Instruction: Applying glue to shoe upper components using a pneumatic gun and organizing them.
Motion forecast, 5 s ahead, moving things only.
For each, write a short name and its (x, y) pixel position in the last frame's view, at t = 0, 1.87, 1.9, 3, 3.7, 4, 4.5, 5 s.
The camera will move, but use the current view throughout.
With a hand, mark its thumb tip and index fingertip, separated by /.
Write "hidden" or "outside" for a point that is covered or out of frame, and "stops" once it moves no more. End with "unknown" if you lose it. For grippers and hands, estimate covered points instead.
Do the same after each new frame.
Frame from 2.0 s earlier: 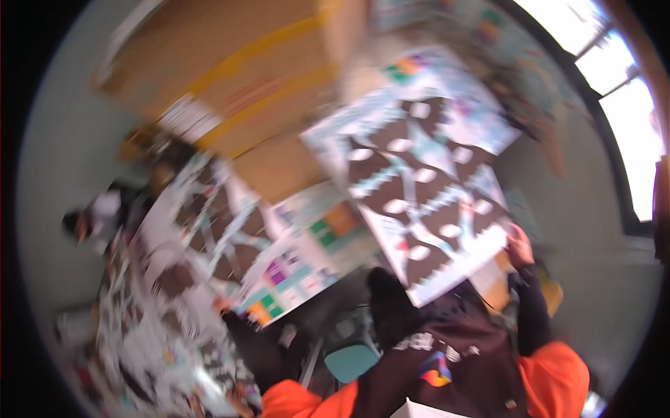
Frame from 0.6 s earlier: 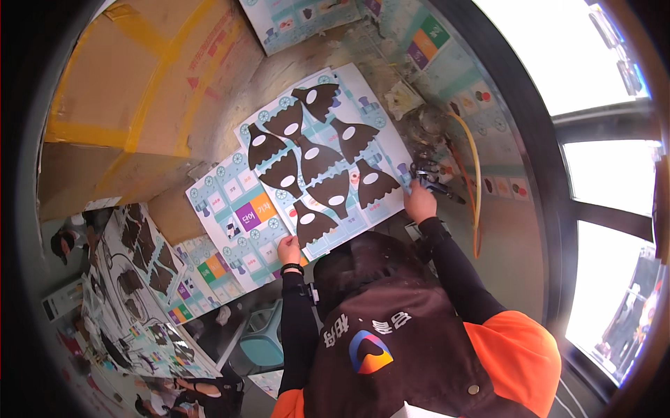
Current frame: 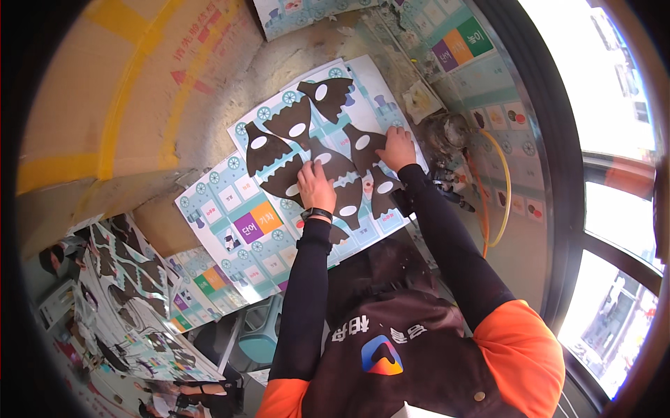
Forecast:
black pneumatic glue spray gun: (448, 188) (443, 191) (438, 193) (406, 198) (413, 191) (416, 195) stops
left hand: (331, 181)/(319, 160) (392, 239)/(393, 221) stops
right hand: (379, 151)/(391, 134) (451, 215)/(450, 202) (448, 218)/(445, 206) (418, 217)/(416, 214) (420, 213)/(416, 205) (424, 217)/(423, 213) (426, 218)/(421, 207) (428, 221)/(425, 215)

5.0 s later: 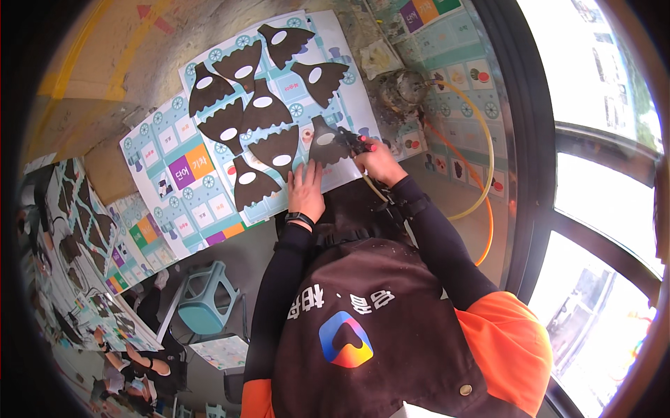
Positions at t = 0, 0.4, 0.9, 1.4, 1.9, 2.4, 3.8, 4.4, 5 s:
black pneumatic glue spray gun: (354, 142) (358, 143) (330, 165) (278, 172) (280, 180) (288, 178) (300, 174) (284, 183) (230, 204)
left hand: (316, 190)/(319, 164) (317, 191)/(319, 164) (293, 210)/(292, 187) (275, 213)/(275, 190) stops
right hand: (357, 161)/(354, 156) (362, 160)/(359, 153) (334, 185)/(327, 174) (284, 188)/(283, 180) (287, 196)/(286, 188) (293, 194)/(292, 184) (303, 191)/(302, 180) (292, 198)/(289, 190) (233, 215)/(236, 204)

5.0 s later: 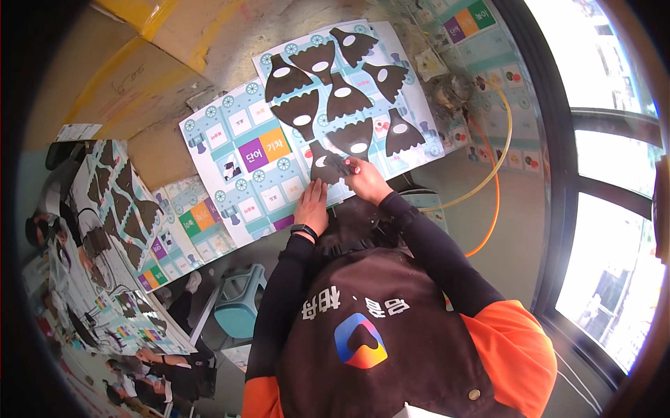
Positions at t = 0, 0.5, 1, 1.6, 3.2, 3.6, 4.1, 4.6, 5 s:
black pneumatic glue spray gun: (339, 166) (335, 168) (343, 161) (346, 165) (338, 152) (320, 100) (301, 104) (304, 100) (314, 106)
left hand: (320, 206)/(324, 184) (315, 207)/(319, 184) (315, 207)/(319, 184) (316, 208)/(320, 184) (313, 193)/(314, 173) (276, 130)/(276, 109) (270, 127)/(274, 103) stops
right hand: (344, 176)/(343, 168) (340, 179)/(338, 170) (346, 173)/(347, 167) (349, 176)/(351, 169) (342, 164)/(340, 160) (326, 114)/(325, 109) (308, 113)/(307, 112) (310, 107)/(310, 106) (319, 113)/(320, 111)

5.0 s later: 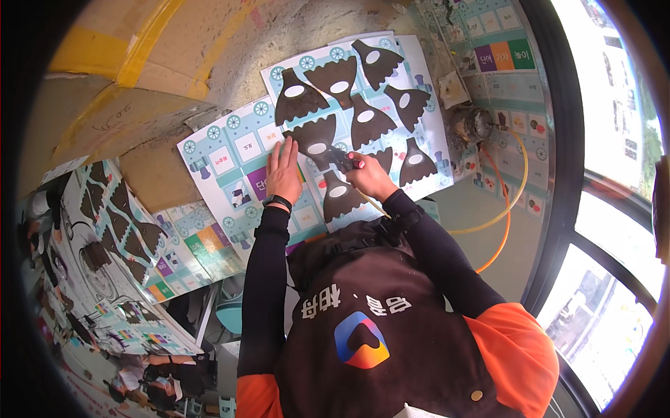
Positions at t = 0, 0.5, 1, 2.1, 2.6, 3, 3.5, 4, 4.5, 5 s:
black pneumatic glue spray gun: (342, 160) (349, 154) (347, 158) (385, 146) (402, 113) (404, 114) (404, 115) (408, 115) (403, 124) (431, 131)
left hand: (290, 171)/(295, 142) (291, 170)/(296, 143) (292, 174)/(298, 145) (307, 159)/(305, 134) (368, 157)/(372, 136) (365, 163)/(373, 136) (364, 166)/(372, 139) (365, 168)/(373, 140) (366, 167)/(372, 141) (387, 176)/(384, 150)
right hand: (349, 172)/(348, 164) (353, 170)/(351, 161) (353, 173)/(351, 166) (390, 163)/(387, 155) (409, 130)/(405, 124) (408, 129)/(403, 124) (409, 131)/(405, 126) (409, 134)/(405, 129) (408, 140)/(405, 136) (433, 142)/(429, 138)

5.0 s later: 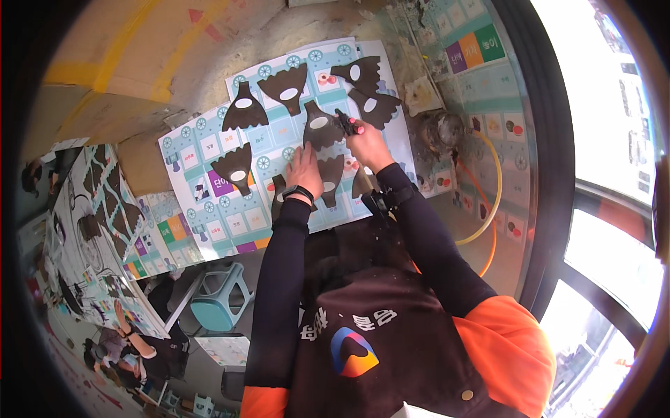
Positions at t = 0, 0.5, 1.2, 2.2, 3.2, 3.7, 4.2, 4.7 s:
black pneumatic glue spray gun: (348, 125) (420, 122) (427, 121) (399, 103) (367, 105) (372, 103) (372, 99) (367, 103)
dark brown scalloped shoe upper: (321, 129) (322, 123) (288, 146) stops
dark brown scalloped shoe upper: (376, 108) (376, 108) (379, 103) (350, 116) stops
left hand: (312, 176)/(312, 149) (322, 136)/(302, 139) (384, 114)/(365, 109) (345, 121)/(332, 111) (352, 149)/(343, 123) (352, 151)/(343, 124) (353, 151)/(343, 124) (348, 144)/(344, 125)
right hand: (348, 136)/(348, 133) (418, 141)/(412, 130) (424, 137)/(419, 125) (396, 121)/(392, 115) (368, 120)/(366, 116) (372, 118)/(372, 114) (372, 114)/(370, 111) (370, 118)/(367, 116)

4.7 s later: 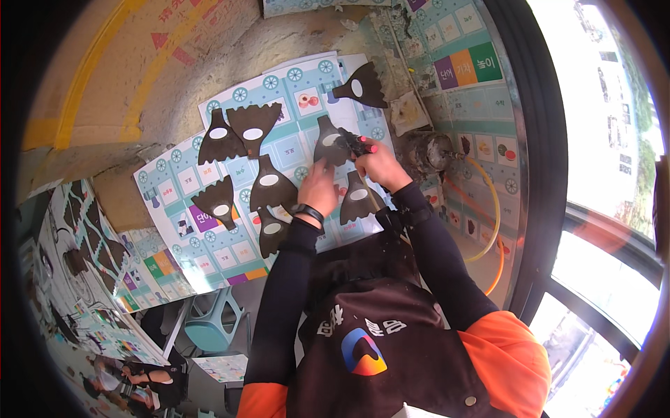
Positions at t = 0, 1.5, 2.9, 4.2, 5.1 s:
black pneumatic glue spray gun: (356, 144) (294, 127) (303, 131) (302, 131) (219, 143)
dark brown scalloped shoe upper: (253, 125) (278, 123) (273, 126) stops
dark brown scalloped shoe upper: (220, 140) (220, 140) (220, 140) (208, 150) (242, 149)
left hand: (335, 184)/(330, 163) (252, 148)/(258, 128) unknown
right hand: (360, 162)/(356, 158) (302, 147)/(300, 143) (306, 148)/(304, 147) (308, 156)/(298, 148) (227, 160)/(229, 161)

